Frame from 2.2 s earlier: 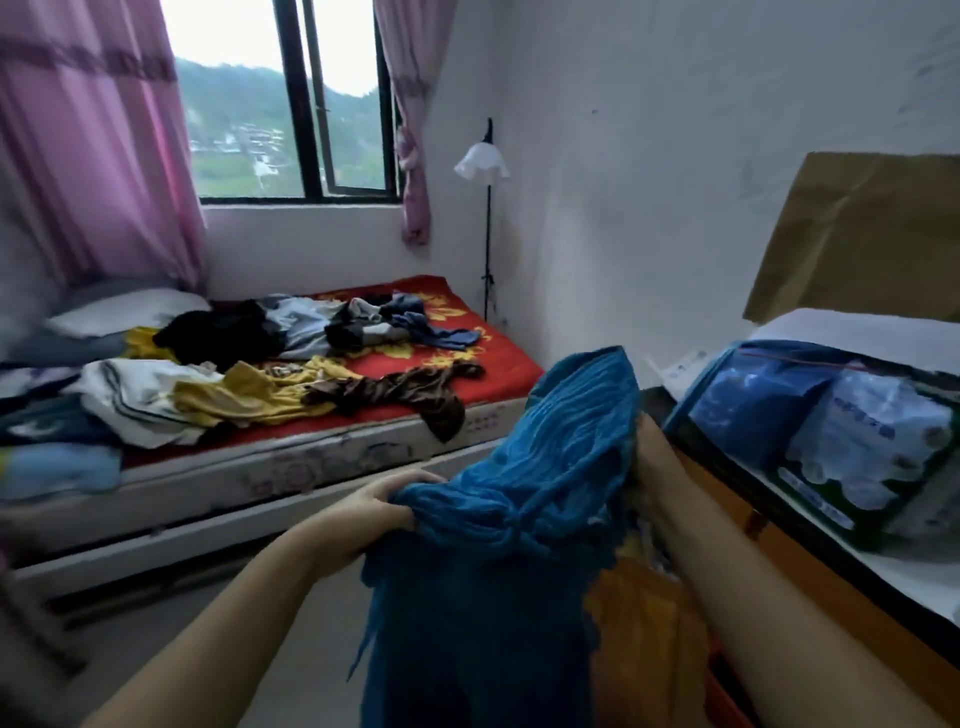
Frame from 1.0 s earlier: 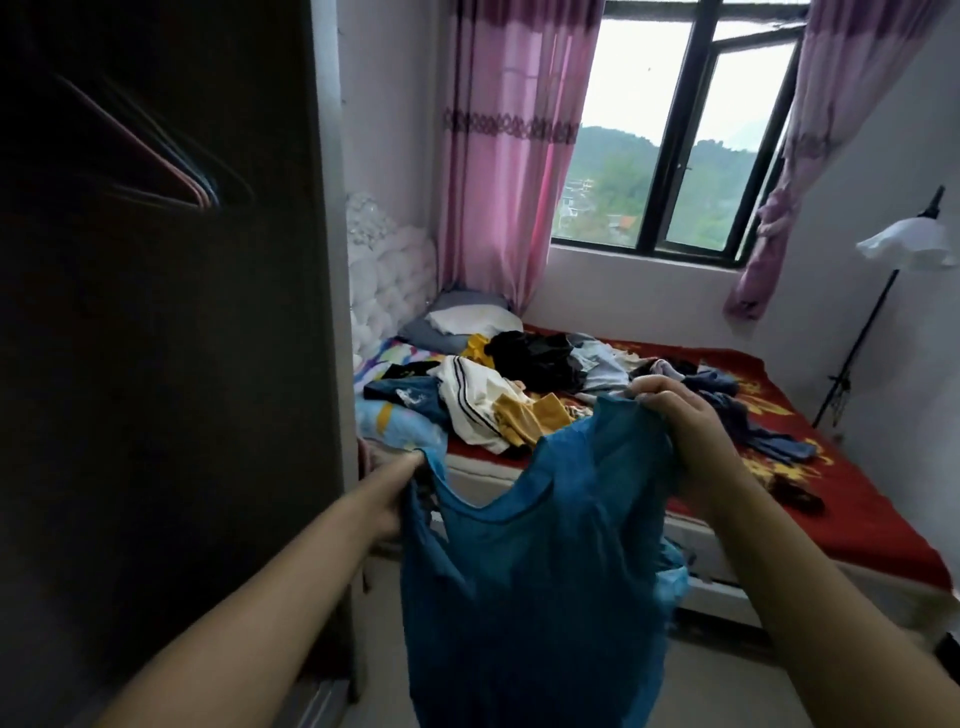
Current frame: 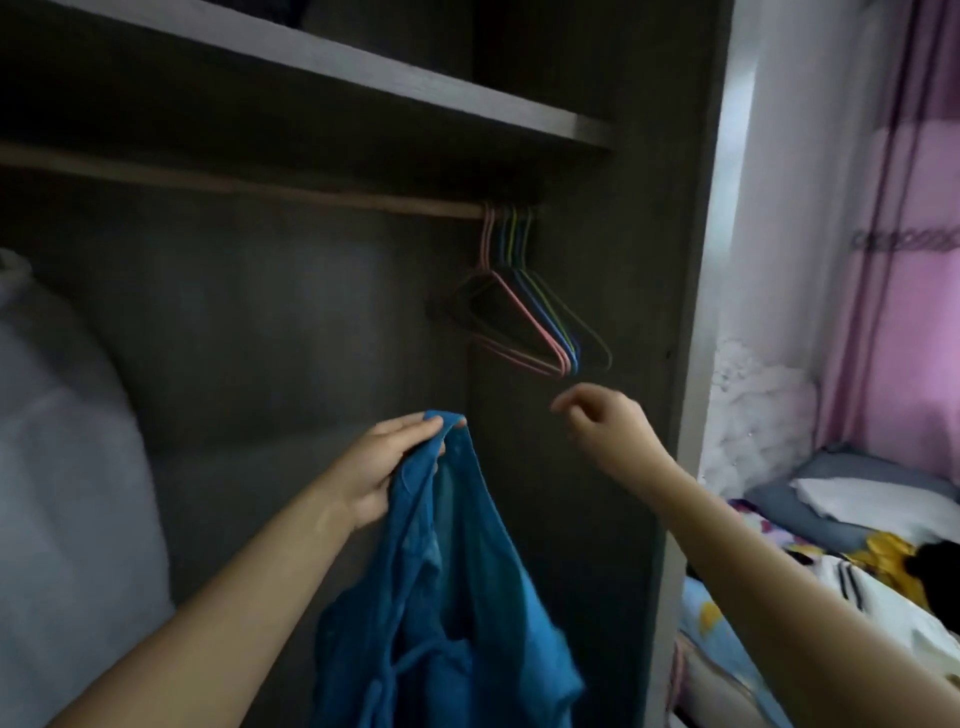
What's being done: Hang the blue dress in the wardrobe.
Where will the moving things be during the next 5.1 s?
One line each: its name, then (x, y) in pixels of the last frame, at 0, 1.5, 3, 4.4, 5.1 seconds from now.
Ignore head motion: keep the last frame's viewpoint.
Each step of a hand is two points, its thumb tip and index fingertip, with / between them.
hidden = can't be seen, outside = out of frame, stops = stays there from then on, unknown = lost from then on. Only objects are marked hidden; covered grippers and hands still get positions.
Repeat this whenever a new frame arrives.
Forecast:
blue dress: (442, 600) (383, 548) outside (156, 507) (54, 586)
pink hanger: (510, 315) (467, 406) (696, 573) (130, 289) outside
left hand: (446, 421)/(467, 422) (380, 385)/(394, 389) (510, 526)/(496, 531) (121, 337)/(131, 335) (15, 395)/outside
right hand: (568, 409)/(548, 412) (488, 369)/(489, 370) (677, 525)/(710, 587) (137, 255)/(130, 238) (43, 280)/(62, 263)

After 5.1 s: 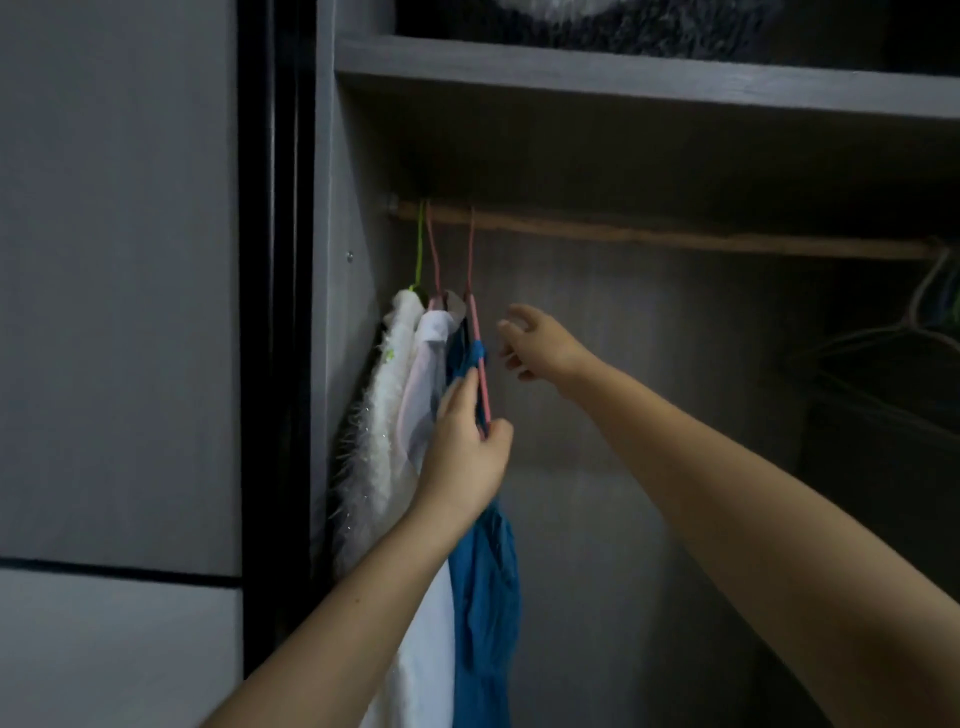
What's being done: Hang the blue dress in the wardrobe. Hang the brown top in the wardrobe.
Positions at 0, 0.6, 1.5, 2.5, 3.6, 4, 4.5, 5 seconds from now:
blue dress: (483, 585) (475, 535) stops
left hand: (497, 418)/(479, 359) (906, 694)/(914, 650) unknown
right hand: (499, 321)/(502, 306) outside unknown

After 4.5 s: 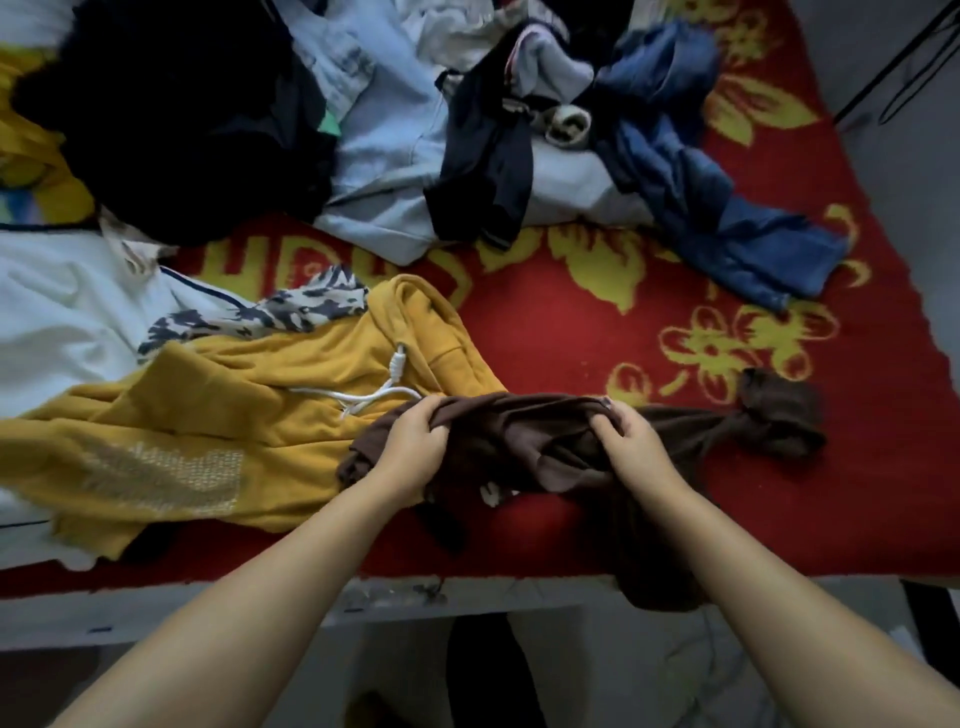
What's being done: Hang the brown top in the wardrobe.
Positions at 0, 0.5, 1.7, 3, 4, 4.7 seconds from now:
brown top: (578, 458) (363, 588) hidden hidden hidden hidden
left hand: (441, 424)/(463, 408) (117, 465)/(154, 371) unknown
right hand: (589, 416)/(580, 412) (464, 444)/(422, 459) unknown

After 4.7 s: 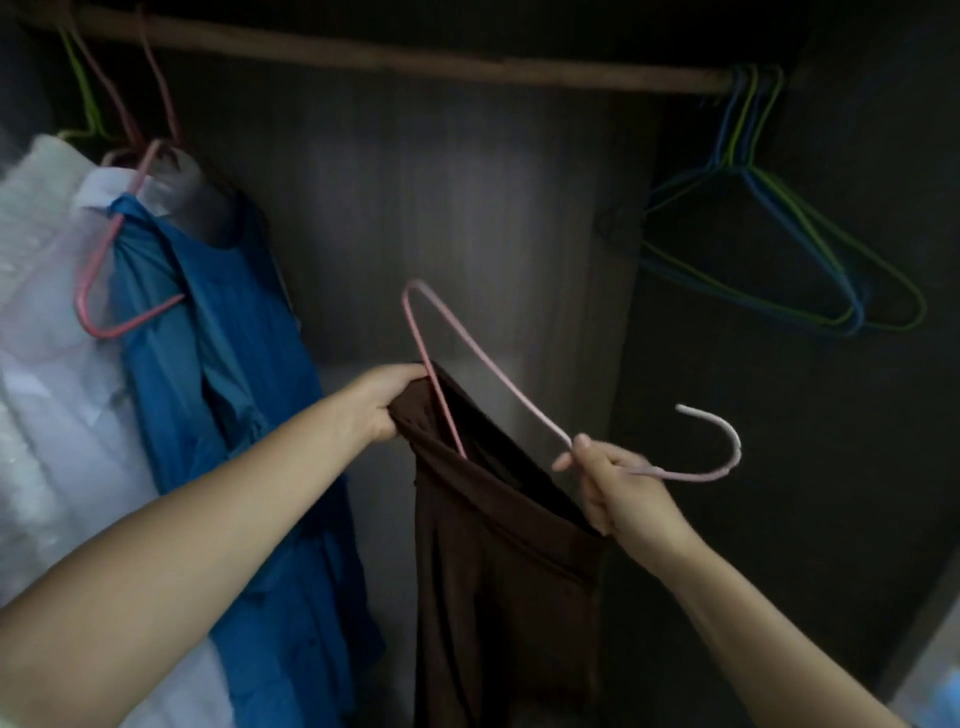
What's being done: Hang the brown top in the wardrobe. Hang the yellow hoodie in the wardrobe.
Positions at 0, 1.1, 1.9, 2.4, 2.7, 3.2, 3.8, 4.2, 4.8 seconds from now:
brown top: (502, 585) (552, 542) (317, 383) (278, 430) (261, 410) stops
pale pink hanger: (525, 420) (542, 331) (225, 69) (212, 115) stops
left hand: (431, 382)/(440, 391) (534, 416)/(520, 420) (217, 177)/(211, 161) (174, 239)/(168, 161) (377, 337)/(388, 281) outside outside outside outside
right hand: (578, 433)/(555, 467) (532, 360)/(519, 333) (222, 133)/(229, 151) (211, 195)/(238, 163) (391, 331)/(404, 285) outside unknown

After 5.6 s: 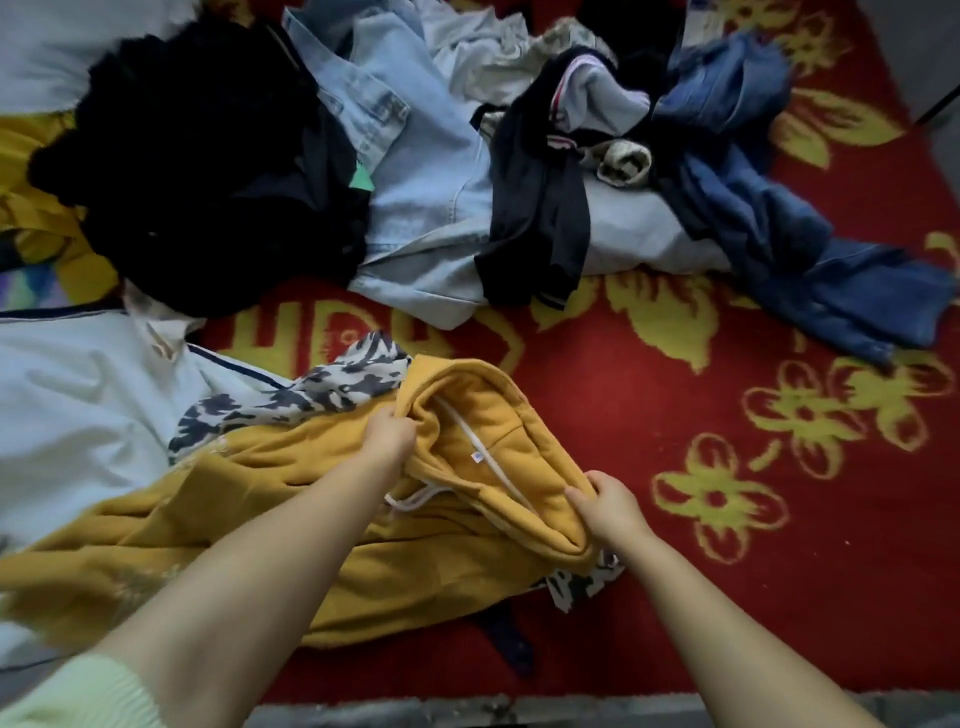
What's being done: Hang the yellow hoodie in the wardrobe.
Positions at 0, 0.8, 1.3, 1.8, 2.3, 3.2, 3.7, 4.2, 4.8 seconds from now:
yellow hoodie: (360, 525) outside hidden hidden hidden hidden hidden hidden hidden
left hand: (404, 426)/(421, 416) outside unknown

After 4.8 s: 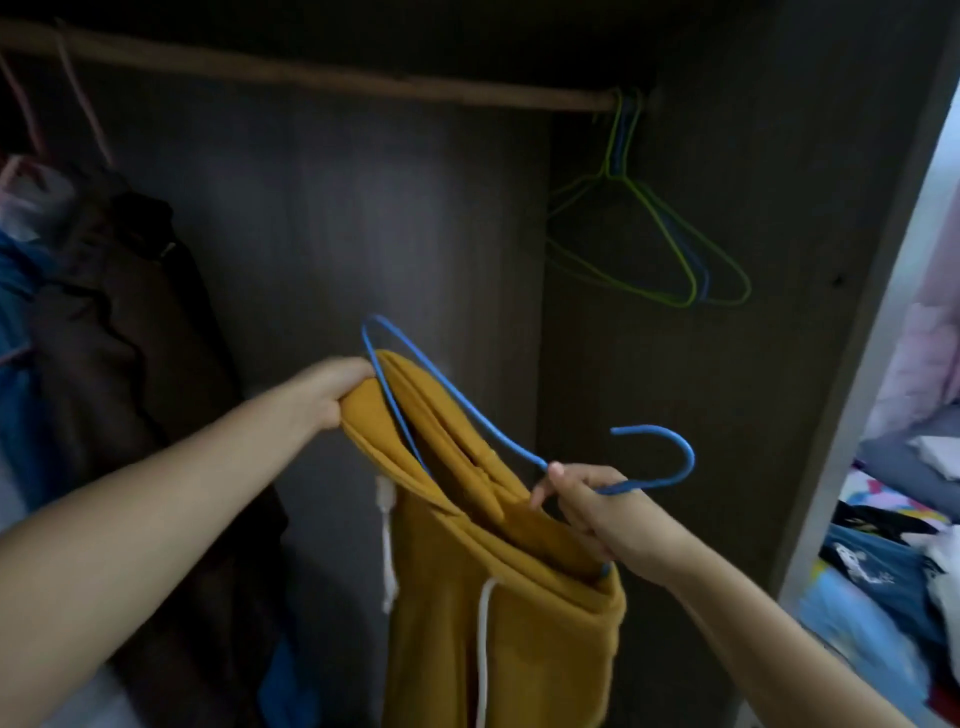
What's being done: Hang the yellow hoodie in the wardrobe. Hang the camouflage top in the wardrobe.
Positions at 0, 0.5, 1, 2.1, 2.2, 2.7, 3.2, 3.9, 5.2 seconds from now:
yellow hoodie: (495, 585) (594, 618) (577, 555) (177, 404) (170, 405) (129, 423) (133, 442) hidden hidden
blue hanger: (495, 443) (563, 504) (564, 384) (162, 131) (139, 128) (84, 131) hidden hidden hidden
left hand: (393, 377)/(413, 387) (438, 430)/(445, 435) (488, 403)/(479, 375) (146, 251)/(127, 198) (113, 239)/(95, 174) (44, 211)/(49, 146) (470, 456)/(472, 425) outside outside
right hand: (548, 459)/(531, 501) (579, 506)/(598, 556) (543, 397)/(535, 400) (136, 183)/(160, 195) (113, 181)/(139, 198) (111, 171)/(160, 167) (513, 457)/(512, 429) outside outside

